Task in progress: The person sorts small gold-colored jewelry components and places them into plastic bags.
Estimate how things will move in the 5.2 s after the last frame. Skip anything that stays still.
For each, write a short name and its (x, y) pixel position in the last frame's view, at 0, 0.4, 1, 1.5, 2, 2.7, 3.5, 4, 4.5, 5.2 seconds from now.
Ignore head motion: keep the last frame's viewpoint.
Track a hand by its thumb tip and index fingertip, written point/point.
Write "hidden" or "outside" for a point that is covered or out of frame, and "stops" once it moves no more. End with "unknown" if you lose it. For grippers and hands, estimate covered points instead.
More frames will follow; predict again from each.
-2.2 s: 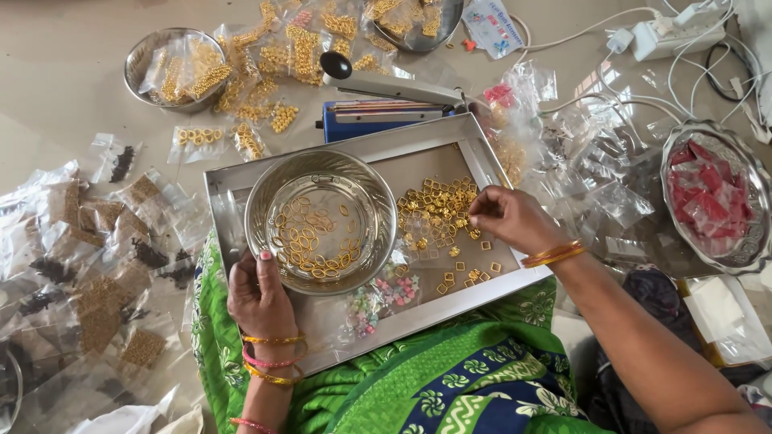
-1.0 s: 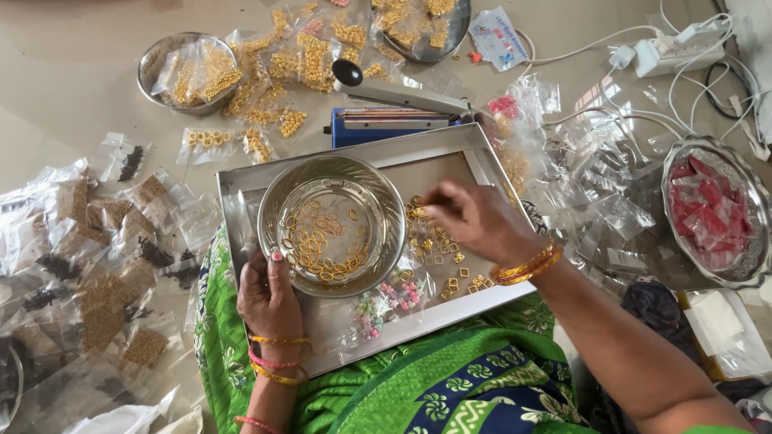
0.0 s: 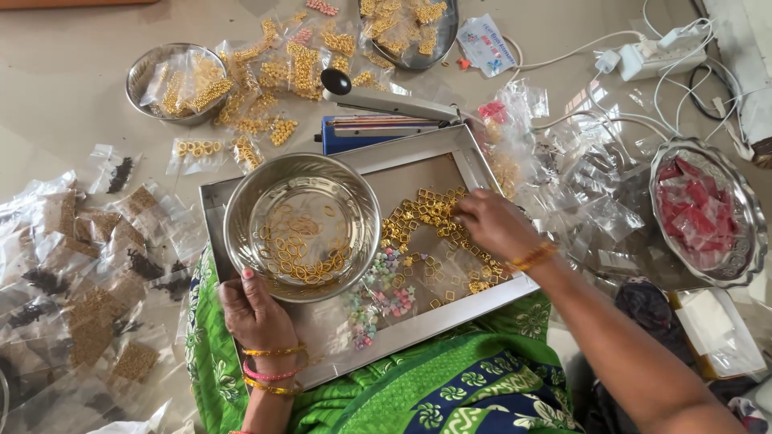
steel bowl of gold oval links: (302, 228) (300, 226) (299, 229) (309, 222) (342, 207) (339, 208) (339, 205) (344, 206) (341, 207) (339, 184)
shallow rectangular box tray: (368, 253) (368, 253) (368, 253) (376, 246) (413, 240) stops
small packet of pastel star beads: hidden hidden hidden hidden (414, 263) (414, 263) (448, 240) (451, 238) hidden hidden
left hand: (246, 271)/(258, 289) (243, 276)/(256, 291) (243, 276)/(257, 291) (247, 261)/(257, 276) (280, 235)/(286, 247) (276, 241)/(284, 256) (274, 240)/(280, 250) (278, 240)/(285, 255) (278, 242)/(284, 255) (270, 225)/(277, 230)
right hand: (464, 221)/(459, 219) (487, 230)/(472, 234) (483, 213)/(466, 218) (510, 215)/(522, 211) (534, 233)/(547, 220) (467, 218)/(467, 210) (469, 241)/(470, 231) (447, 231)/(449, 223) (429, 233)/(430, 226) (432, 234)/(436, 228)

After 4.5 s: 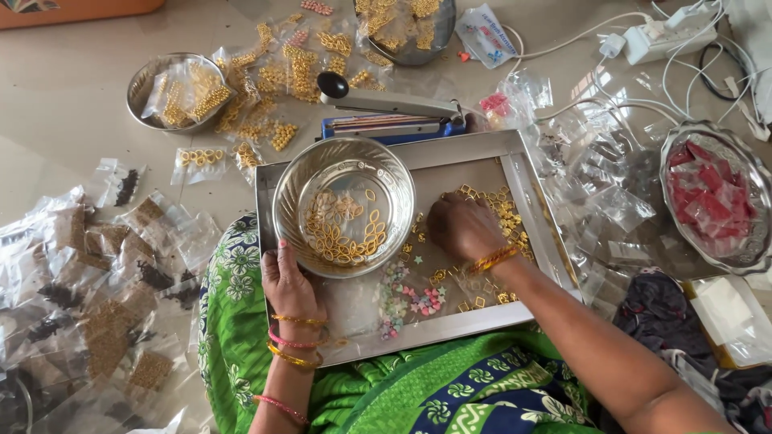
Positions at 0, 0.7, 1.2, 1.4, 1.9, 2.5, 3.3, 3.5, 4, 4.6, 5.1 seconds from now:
steel bowl of gold oval links: (344, 207) (339, 185) (334, 175) (320, 189) (274, 205) (280, 204) (283, 208) (285, 209) (284, 210) (290, 213) (294, 213)
small packet of pastel star beads: hidden hidden (475, 234) (475, 234) (475, 234) (475, 234) (475, 234) (475, 234) (451, 228) (477, 227) (503, 227)
left hand: (283, 244)/(289, 257) (273, 228)/(280, 233) (265, 225)/(274, 231) (247, 241)/(255, 245) (219, 266)/(226, 267) (222, 265)/(231, 269) (224, 265)/(231, 266) (226, 264)/(233, 267) (224, 265)/(231, 270) (231, 266)/(235, 258) (232, 267)/(237, 261)
right hand: (433, 229)/(434, 222) (435, 231)/(440, 224) (456, 164)/(457, 159) (436, 197)/(445, 182) (394, 212)/(405, 199) (401, 293)/(402, 288) (451, 192)/(461, 186) (473, 180)/(478, 166) (433, 233)/(431, 224) (457, 228)/(457, 221) (426, 242)/(424, 229)

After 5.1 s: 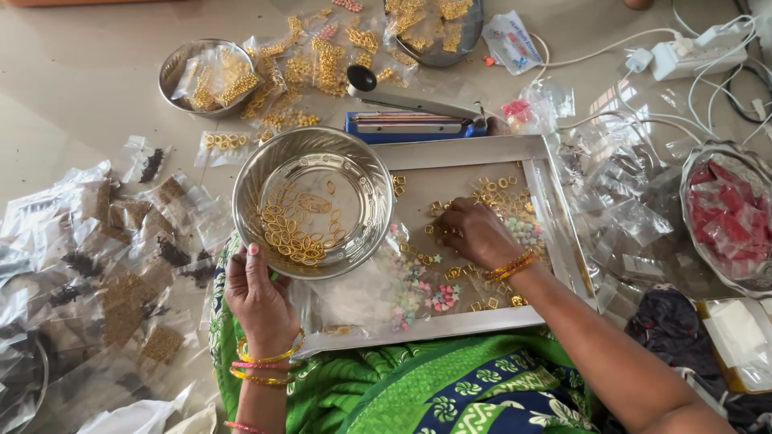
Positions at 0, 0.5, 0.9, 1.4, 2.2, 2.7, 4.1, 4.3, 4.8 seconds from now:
steel bowl of gold oval links: (312, 203) (311, 205) (315, 207) (314, 207) (344, 201) (313, 187) (182, 249) (176, 251) (261, 220)
small bunch of clear plastic pouches: hidden hidden hidden hidden hidden hidden (333, 189) (341, 188) (480, 168)
left hand: (249, 251)/(254, 246) (249, 253)/(252, 243) (250, 253)/(253, 245) (251, 253)/(255, 251) (276, 237)/(277, 226) (234, 239)/(240, 249) (129, 325)/(137, 328) (124, 329)/(131, 330) (196, 287)/(196, 278)
right hand: (439, 242)/(438, 229) (467, 233)/(464, 228) (453, 245)/(456, 238) (441, 234)/(442, 227) (428, 196)/(431, 187) (462, 293)/(456, 277) (332, 205)/(358, 175) (350, 197)/(367, 173) (494, 182)/(502, 167)

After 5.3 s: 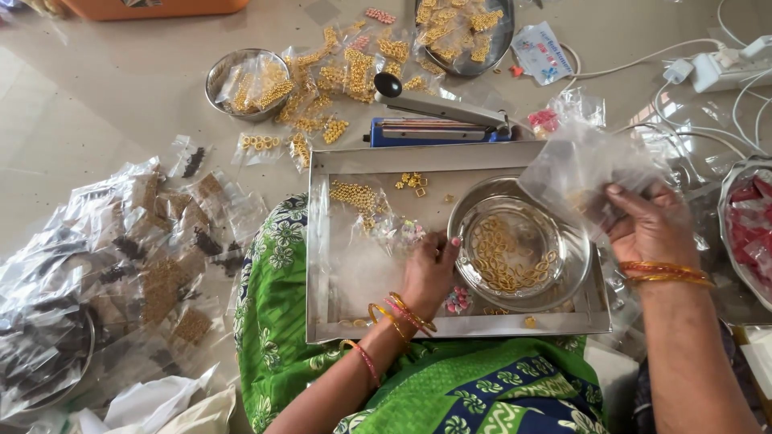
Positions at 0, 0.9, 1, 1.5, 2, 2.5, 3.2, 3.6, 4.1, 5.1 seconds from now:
bundle of clear plastic bags: (367, 272) (382, 290) (371, 280) (365, 274) (367, 284) (368, 288) (399, 241) (424, 206) (424, 209) (427, 200)
left hand: (454, 239)/(453, 246) (346, 206)/(337, 203) (331, 230)/(317, 230) (362, 299)/(319, 264) (372, 318)/(317, 275) (363, 317)/(306, 267) (391, 244)/(367, 215) (362, 210)/(390, 214) (398, 217)/(404, 210) (403, 241)/(390, 225)
right hand: (615, 189)/(626, 177) (415, 290)/(413, 276) (403, 297)/(403, 272) (376, 295)/(411, 211) (369, 288)/(383, 242) (383, 292)/(383, 254) (417, 230)/(413, 219) (445, 189)/(438, 185) (446, 192)/(427, 195) (463, 181)/(456, 176)

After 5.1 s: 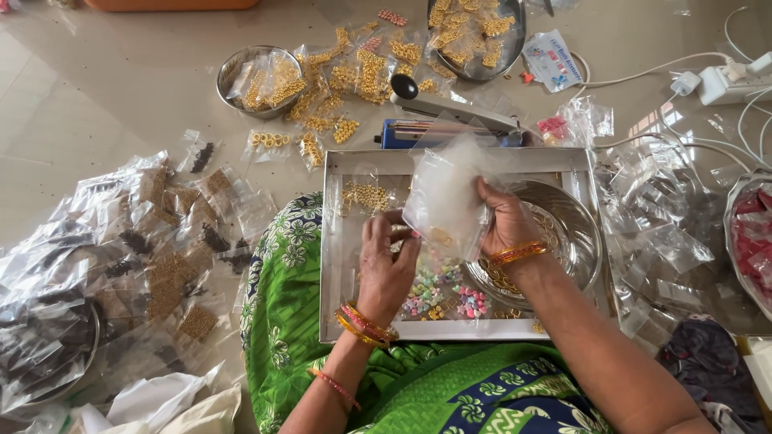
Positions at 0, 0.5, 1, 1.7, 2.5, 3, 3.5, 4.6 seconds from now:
bundle of clear plastic bags: (449, 197) (444, 195) (467, 190) (458, 209) (405, 231) (401, 239) (380, 244) (434, 274)
left hand: (419, 238)/(406, 221) (434, 243)/(420, 217) (401, 232)/(386, 216) (413, 218)/(386, 190) (388, 226)/(382, 211) (379, 233)/(369, 207) (373, 242)/(373, 218) (433, 290)/(424, 267)
right hand: (480, 181)/(473, 176) (484, 184)/(474, 171) (505, 176)/(496, 172) (499, 197)/(494, 195) (468, 230)/(447, 211) (454, 257)/(444, 245) (451, 290)/(443, 282) (450, 269)/(444, 233)

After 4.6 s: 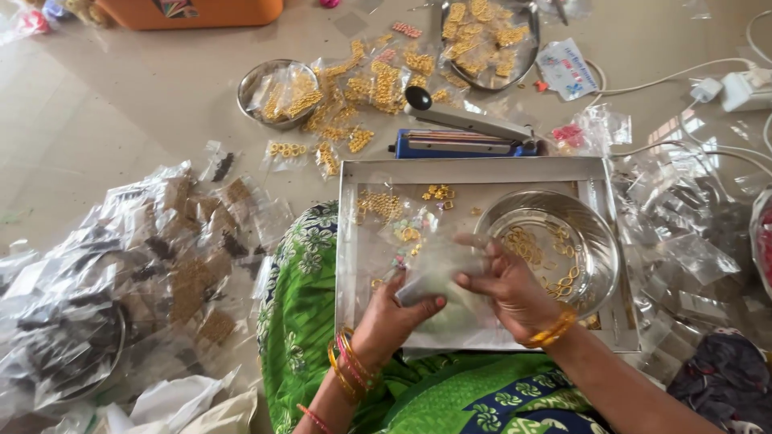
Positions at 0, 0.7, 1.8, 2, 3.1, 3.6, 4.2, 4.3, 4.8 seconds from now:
bundle of clear plastic bags: (444, 286) (537, 254) (544, 259) (538, 257) (426, 321) (361, 339) (274, 331) (267, 328) (276, 327)
small packet of gold beads: (379, 206) (379, 206) (379, 206) (379, 206) (379, 206) (371, 202) (409, 231) (419, 221) hidden
left hand: (443, 302)/(434, 279) (261, 278)/(240, 269) (284, 213)/(245, 213) (291, 216)/(234, 212) (370, 297)/(387, 288) (341, 335)/(336, 317) (266, 340)/(262, 326) (261, 335)/(257, 321) (264, 338)/(261, 328)
right hand: (459, 281)/(453, 245) (536, 258)/(533, 247) (558, 259)/(554, 251) (549, 257)/(546, 247) (433, 306)/(428, 298) (382, 233)/(384, 226) (412, 254)/(407, 232) (416, 251)/(413, 226) (394, 262)/(403, 256)

